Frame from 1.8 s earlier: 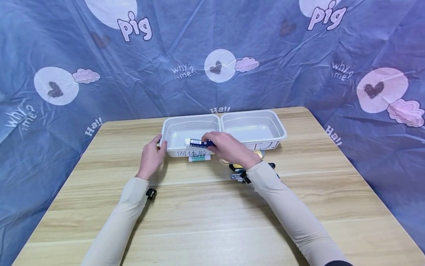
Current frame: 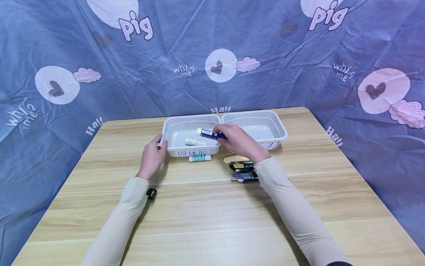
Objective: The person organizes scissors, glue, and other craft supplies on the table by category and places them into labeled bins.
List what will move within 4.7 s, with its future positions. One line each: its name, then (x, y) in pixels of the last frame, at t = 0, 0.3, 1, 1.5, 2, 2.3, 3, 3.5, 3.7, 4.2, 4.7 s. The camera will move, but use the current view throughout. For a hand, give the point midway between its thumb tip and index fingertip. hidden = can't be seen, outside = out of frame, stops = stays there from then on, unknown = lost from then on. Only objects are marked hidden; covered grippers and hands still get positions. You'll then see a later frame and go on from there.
dark blue glue stick: (211, 134) (210, 135) (210, 136) (210, 135) (211, 136) (211, 141) (211, 141) (210, 141) (209, 142) stops

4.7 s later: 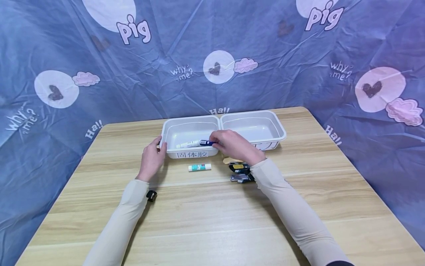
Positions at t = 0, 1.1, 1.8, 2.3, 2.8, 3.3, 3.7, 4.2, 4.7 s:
right hand: (215, 145) (205, 158) (203, 166) (204, 168) stops

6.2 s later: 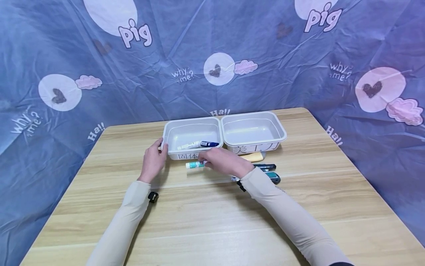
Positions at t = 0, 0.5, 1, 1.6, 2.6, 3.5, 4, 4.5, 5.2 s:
green and white glue stick: (197, 165) (196, 162) (196, 163) (198, 157) (200, 154) (204, 148) (207, 144) stops
right hand: (206, 167) (207, 165) (206, 164) (208, 159) (210, 155) (213, 150) (217, 146) unknown

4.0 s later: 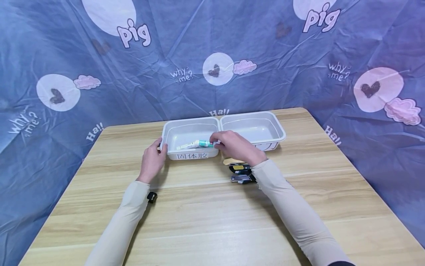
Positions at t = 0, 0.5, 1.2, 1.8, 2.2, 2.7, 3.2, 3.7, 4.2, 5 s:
green and white glue stick: (206, 144) (206, 144) (207, 143) (208, 143) (206, 144) (196, 145) stops

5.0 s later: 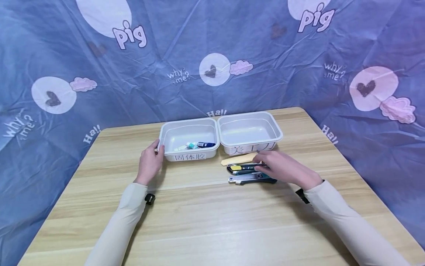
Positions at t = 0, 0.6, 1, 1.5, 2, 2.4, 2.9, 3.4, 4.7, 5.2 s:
silver and teal utility knife: (252, 178) (252, 178) (253, 178) (253, 179) (254, 180) (253, 176) (250, 163) (248, 151) (244, 127) (246, 122)
right hand: (260, 168) (270, 179) (269, 181) (268, 183) (271, 183) (271, 176) (268, 162) (266, 152) (257, 129) (259, 125)

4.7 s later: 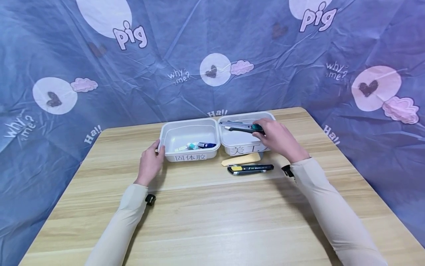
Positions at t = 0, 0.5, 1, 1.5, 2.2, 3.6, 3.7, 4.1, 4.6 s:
silver and teal utility knife: (244, 127) (247, 122) (245, 127) (244, 133) (249, 136) stops
right hand: (258, 130) (260, 125) (260, 129) (260, 131) (260, 131) (260, 138) (259, 142) (256, 159) (254, 168)

